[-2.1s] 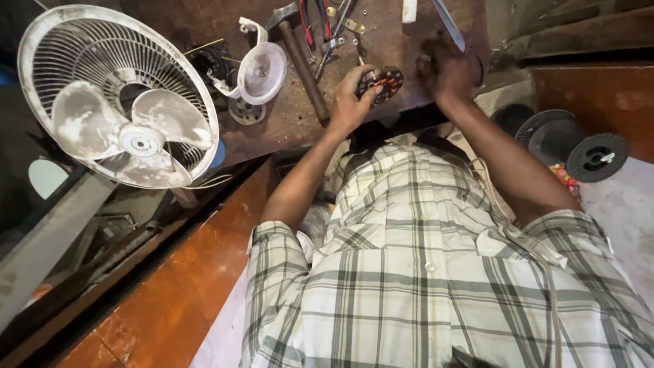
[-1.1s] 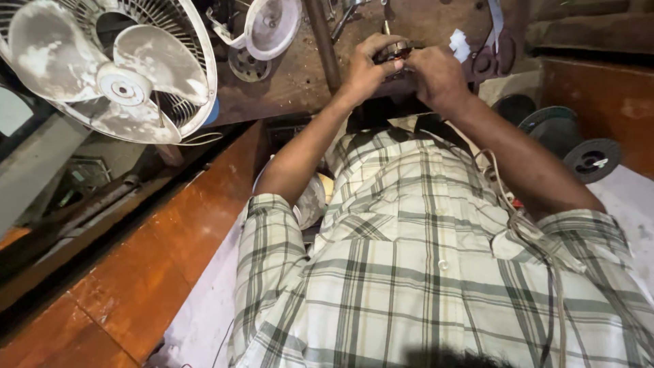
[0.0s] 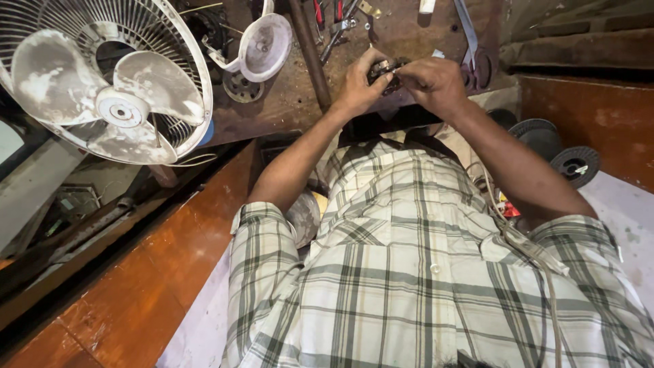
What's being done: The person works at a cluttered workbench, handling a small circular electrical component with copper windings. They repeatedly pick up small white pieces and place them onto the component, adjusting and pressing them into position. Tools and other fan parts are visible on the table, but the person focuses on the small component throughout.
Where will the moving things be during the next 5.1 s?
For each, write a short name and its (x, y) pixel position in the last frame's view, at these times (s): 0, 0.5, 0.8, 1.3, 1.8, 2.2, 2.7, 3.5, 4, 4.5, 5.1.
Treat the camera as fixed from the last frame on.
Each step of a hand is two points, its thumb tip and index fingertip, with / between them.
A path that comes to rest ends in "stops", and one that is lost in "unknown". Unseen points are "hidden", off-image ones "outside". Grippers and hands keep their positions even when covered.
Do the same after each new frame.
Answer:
round motor stator with copper windings: (387, 76) (389, 72) (395, 100) (392, 94) (390, 82) (381, 76) stops
small white insulation piece: hidden hidden hidden hidden hidden hidden hidden (430, 54) (416, 62) (401, 70) (391, 68)
left hand: (390, 76)/(386, 62) (390, 73)/(390, 61) (388, 106)/(392, 88) (385, 94)/(388, 74) (382, 84)/(384, 60) (382, 77)/(381, 55) (382, 75)/(376, 56) (385, 81)/(377, 57) (392, 81)/(389, 56) (381, 79)/(380, 62) (387, 75)/(385, 59)
right hand: (402, 80)/(401, 72) (404, 72)/(406, 56) (401, 101)/(402, 78) (396, 93)/(396, 75) (391, 79)/(396, 68) (388, 72)/(388, 58) (434, 70)/(442, 51) (432, 61)/(439, 45) (410, 77)/(410, 70) (406, 78)/(406, 71) (400, 74)/(400, 66)

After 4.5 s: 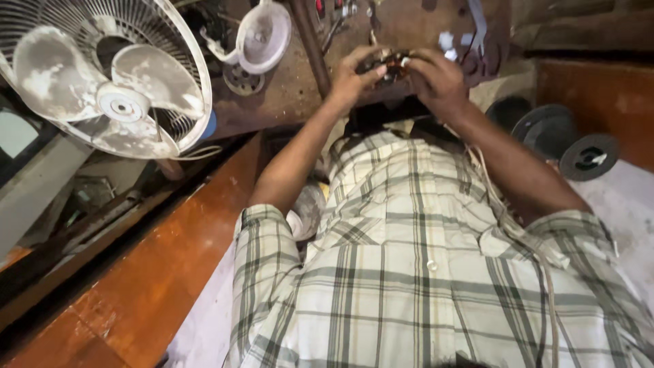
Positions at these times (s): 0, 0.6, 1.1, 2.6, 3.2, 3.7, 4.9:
small white insulation piece: hidden hidden hidden hidden (439, 42) (432, 29) (428, 21)
left hand: (385, 70)/(384, 51) (391, 65)/(389, 48) (398, 63)/(393, 43) (383, 68)/(377, 48) (381, 68)/(371, 48) (418, 45)/(412, 24) (422, 31)/(420, 26)
right hand: (410, 69)/(410, 62) (404, 65)/(404, 57) (404, 61)/(401, 53) (407, 57)/(409, 36) (441, 45)/(440, 32) (437, 27)/(432, 30) (436, 29)/(433, 24)

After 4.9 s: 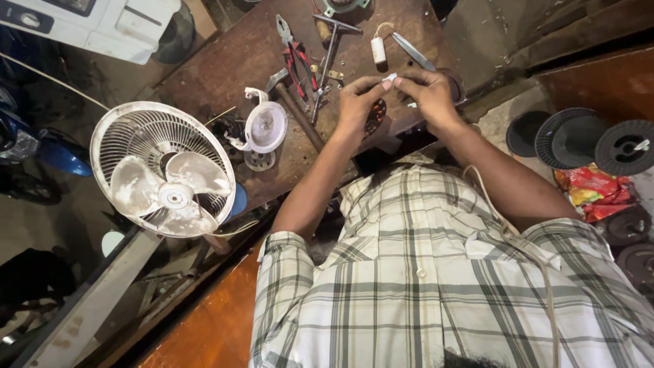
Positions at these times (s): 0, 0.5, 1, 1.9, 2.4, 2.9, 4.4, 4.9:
small white insulation piece: (390, 78) (388, 78) (386, 84) (384, 86) (388, 94) (385, 101) (380, 118) (383, 112)
left hand: (388, 86)/(387, 83) (382, 83)/(383, 78) (380, 88)/(381, 83) (380, 93)/(379, 87) (383, 97)/(385, 96) (383, 102)/(382, 99) (389, 119)/(380, 108) (387, 120)/(379, 104)
right hand: (397, 81)/(396, 79) (394, 79)/(392, 77) (395, 85)/(392, 80) (390, 91)/(388, 85) (389, 99)/(386, 85) (383, 105)/(379, 91) (390, 115)/(381, 114) (398, 111)/(388, 110)

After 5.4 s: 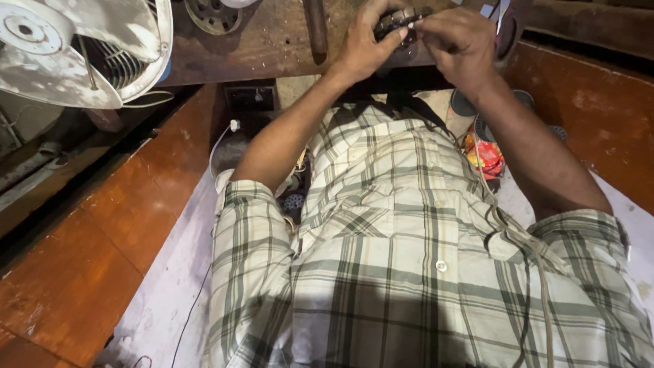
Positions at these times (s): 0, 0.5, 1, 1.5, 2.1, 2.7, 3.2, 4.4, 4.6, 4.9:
round motor stator with copper windings: (398, 28) (400, 25) (401, 60) (393, 67) (392, 23) (391, 19) (394, 20) (404, 27) stops
small white insulation piece: hidden hidden hidden hidden hidden outside (413, 19) (414, 12) (417, 8) (414, 4)
left hand: (401, 32)/(400, 9) (405, 29)/(404, 3) (394, 79)/(397, 50) (390, 86)/(388, 57) (385, 25)/(378, 2) (388, 22)/(380, 0) (399, 33)/outside (408, 14)/(407, 9) stops
right hand: (428, 34)/(422, 27) (430, 29)/(419, 21) (415, 69)/(417, 45) (408, 78)/(409, 57) outside outside (420, 20)/(419, 7) (421, 17)/(418, 11) (423, 7)/(420, 0) (423, 23)/(423, 2)

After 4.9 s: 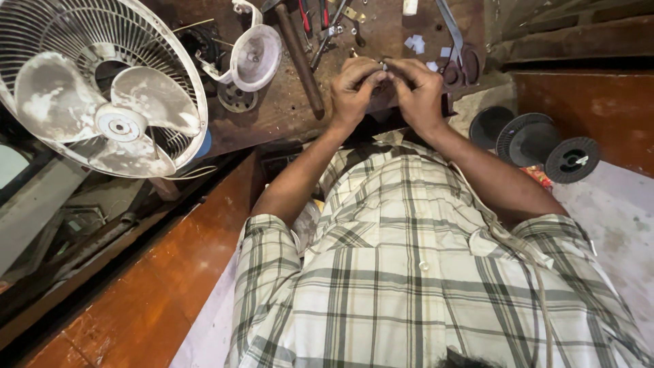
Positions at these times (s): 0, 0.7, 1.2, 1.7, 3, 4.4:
round motor stator with copper windings: (380, 83) (372, 76) (372, 76) (380, 76) (379, 76) (387, 112)
small white insulation piece: (383, 65) (384, 73) (384, 78) (393, 75) (387, 69) hidden
left hand: (382, 74)/(380, 68) (380, 82)/(356, 53) (382, 81)/(375, 59) (387, 81)/(381, 60) (386, 76)/(382, 56) (384, 123)/(385, 106)
right hand: (393, 76)/(389, 62) (396, 76)/(395, 64) (394, 81)/(388, 78) (403, 80)/(398, 75) (393, 71)/(395, 61) (399, 116)/(395, 101)

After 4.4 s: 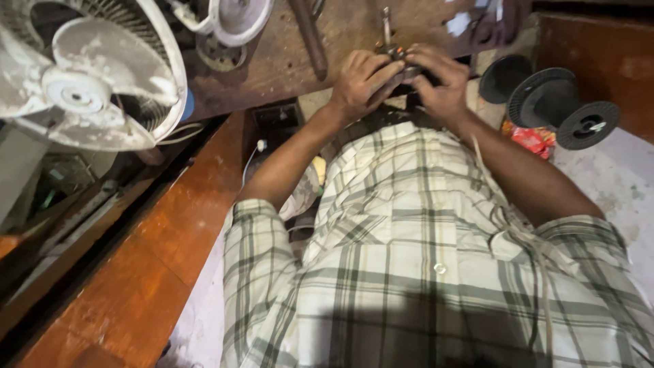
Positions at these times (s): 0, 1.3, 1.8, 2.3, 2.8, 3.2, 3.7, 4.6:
round motor stator with copper windings: (401, 70) (389, 24) (387, 24) (389, 23) (387, 26) (389, 22) (389, 21) (384, 25)
left hand: (396, 82)/(400, 63) (386, 32)/outside (396, 27)/outside (398, 24)/outside (388, 26)/(389, 4) (395, 21)/(389, 1) (398, 20)/(393, 1) (392, 21)/(391, 3)
right hand: (414, 75)/(412, 57) outside (415, 22)/(411, 17) (425, 17)/(419, 12) (414, 25)/(405, 23) (417, 26)/(407, 21) (415, 24)/(409, 12) (414, 24)/(401, 11)

